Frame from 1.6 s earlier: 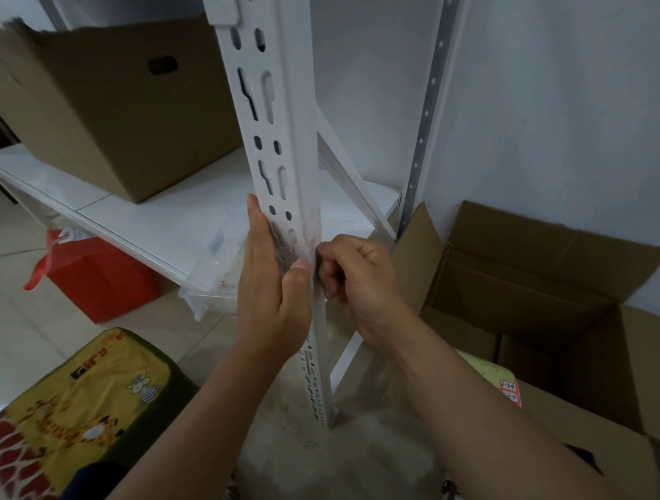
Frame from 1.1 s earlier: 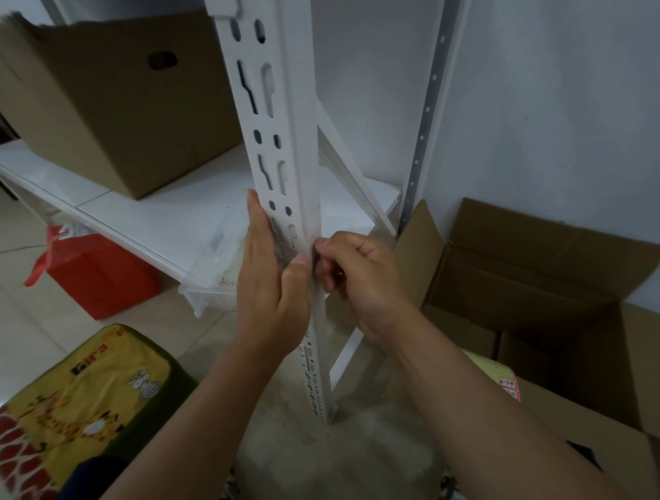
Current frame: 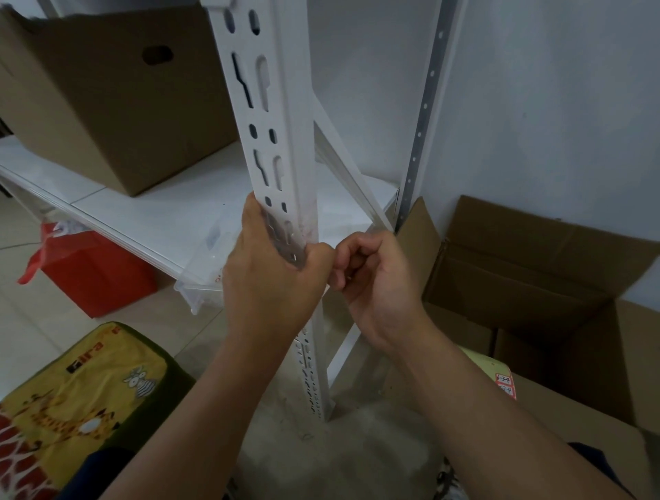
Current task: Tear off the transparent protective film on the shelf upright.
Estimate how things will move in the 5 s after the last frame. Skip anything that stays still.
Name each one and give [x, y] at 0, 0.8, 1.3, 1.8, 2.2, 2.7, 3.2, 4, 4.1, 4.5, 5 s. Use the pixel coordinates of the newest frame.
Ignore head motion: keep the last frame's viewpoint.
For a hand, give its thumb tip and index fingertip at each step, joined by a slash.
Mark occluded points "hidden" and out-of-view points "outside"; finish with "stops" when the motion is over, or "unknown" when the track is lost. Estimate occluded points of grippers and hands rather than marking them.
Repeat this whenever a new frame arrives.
left hand: [320, 240]/[280, 201] [318, 237]/[242, 178] [314, 234]/[239, 183] [310, 237]/[239, 186] [308, 237]/[240, 187] [309, 230]/[251, 175] [312, 235]/[242, 185] [295, 248]/[243, 190] [295, 250]/[245, 190] [297, 250]/[244, 188] [299, 256]/[244, 190]
right hand: [354, 244]/[335, 269] [322, 244]/[315, 275] [326, 244]/[312, 275] [324, 245]/[311, 277] [327, 243]/[308, 273] [332, 241]/[310, 274] [357, 232]/[307, 271] [310, 246]/[306, 266] stops

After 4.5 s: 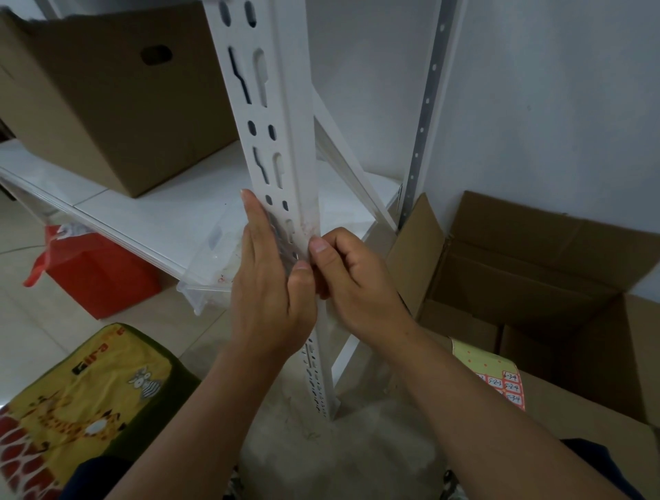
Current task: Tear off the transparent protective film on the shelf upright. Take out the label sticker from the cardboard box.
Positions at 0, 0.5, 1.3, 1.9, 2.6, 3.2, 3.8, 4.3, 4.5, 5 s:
transparent protective film: [312, 239] [313, 240] [325, 241] [335, 249] hidden hidden hidden hidden hidden hidden
left hand: [299, 249]/[245, 187] [301, 255]/[244, 189] [303, 250]/[263, 204] [332, 252]/[327, 243] [261, 233]/[272, 266] [254, 213]/[269, 244] [328, 224]/[276, 191] [369, 267]/[363, 256] [426, 296]/[429, 307] [490, 345]/[462, 313]
right hand: [313, 240]/[308, 262] [315, 240]/[310, 262] [328, 234]/[320, 261] [332, 244]/[340, 254] [327, 239]/[313, 269] [286, 287]/[313, 221] [343, 269]/[331, 266] [407, 282]/[396, 304] [451, 271]/[455, 305] [542, 338]/[541, 325]

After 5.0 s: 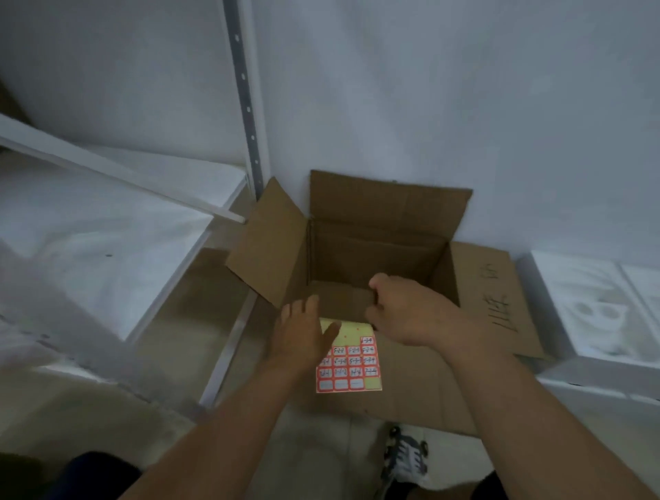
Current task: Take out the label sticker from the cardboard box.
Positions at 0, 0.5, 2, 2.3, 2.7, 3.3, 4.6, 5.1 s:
yellow sheet of red-bordered labels: [349, 357] [349, 346] [260, 273] [263, 276] [266, 274] [257, 271] [240, 278] [284, 248]
small red-bordered label sticker: [367, 340] [369, 341] [303, 246] [307, 250] hidden hidden hidden [316, 250]
left hand: [339, 319]/[316, 293] [346, 325]/[329, 296] [248, 274]/[261, 259] [245, 267]/[260, 255] [248, 271]/[260, 260] [240, 266]/[253, 254] [224, 269]/[244, 259] [239, 250]/[182, 220]
right hand: [362, 305]/[365, 292] [369, 310]/[379, 295] [294, 264]/[302, 251] [289, 263]/[297, 247] [298, 269]/[294, 267] [286, 281]/[284, 274] [283, 279]/[278, 270] [307, 249]/[313, 252]

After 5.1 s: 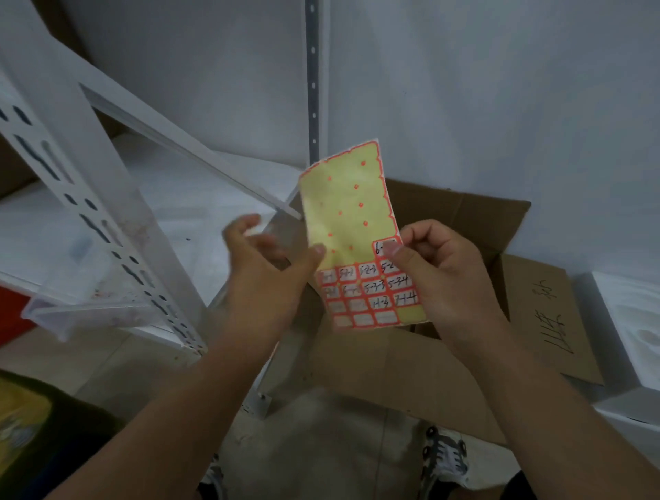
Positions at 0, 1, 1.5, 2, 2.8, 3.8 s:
yellow sheet of red-bordered labels: [359, 242] [360, 222] [366, 227] [407, 236] [358, 295] [334, 364]
small red-bordered label sticker: [387, 246] [364, 248] hidden hidden [334, 245] [335, 271]
left hand: [320, 240]/[271, 211] [357, 253]/[356, 234] [358, 256]/[355, 250] [366, 270]/[367, 265] [324, 258]/[331, 254] [331, 271]/[323, 252]
right hand: [385, 243]/[390, 247] [369, 253]/[361, 233] [366, 250]/[357, 240] [387, 248]/[375, 248] [375, 278]/[374, 267] [363, 244]/[352, 267]

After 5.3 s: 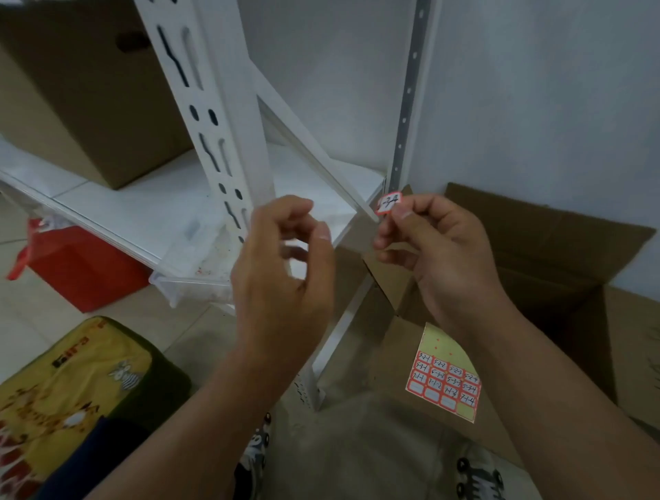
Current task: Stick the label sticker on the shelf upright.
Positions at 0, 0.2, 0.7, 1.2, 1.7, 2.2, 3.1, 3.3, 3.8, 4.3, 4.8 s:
small red-bordered label sticker: [389, 202] [335, 212] [311, 219] [277, 216] [272, 212] [272, 212] [269, 210] [271, 210] [269, 211] stops
left hand: [325, 224]/[314, 206] [260, 218]/[189, 187] [282, 205]/[198, 157] [266, 221]/[196, 164] [263, 213]/[194, 163] [255, 211]/[197, 162] [269, 207]/[195, 159] [273, 209]/[199, 161] [276, 207]/[202, 163] [278, 204]/[205, 157] [281, 196]/[190, 140]
right hand: [394, 210]/[380, 216] [346, 215]/[331, 226] [321, 221]/[307, 231] [289, 220]/[276, 231] [285, 218]/[274, 230] [285, 215]/[270, 226] [281, 214]/[271, 225] [282, 216]/[270, 225] [289, 218]/[278, 231] [297, 225]/[286, 232] [305, 228]/[291, 237]

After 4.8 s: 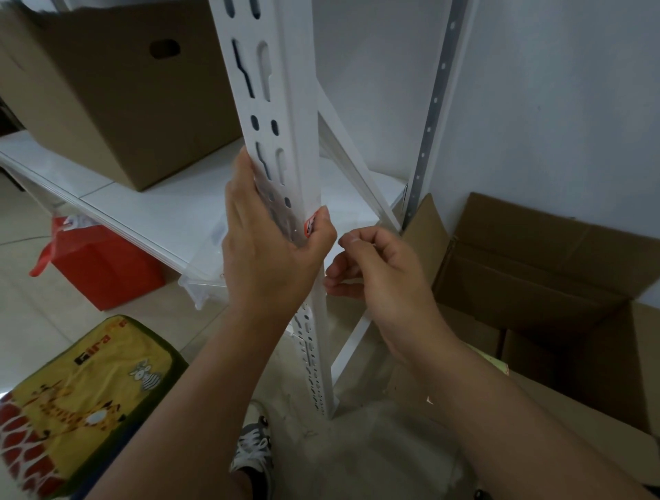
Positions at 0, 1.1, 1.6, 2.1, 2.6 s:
left hand: [326, 205]/[241, 148] [327, 215]/[281, 164] [342, 218]/[288, 161] [330, 205]/[280, 165] [337, 208]/[274, 150]
right hand: [346, 238]/[332, 246] [395, 260]/[382, 273] [362, 338]/[366, 340] [375, 348]/[373, 336] [378, 354]/[375, 338]

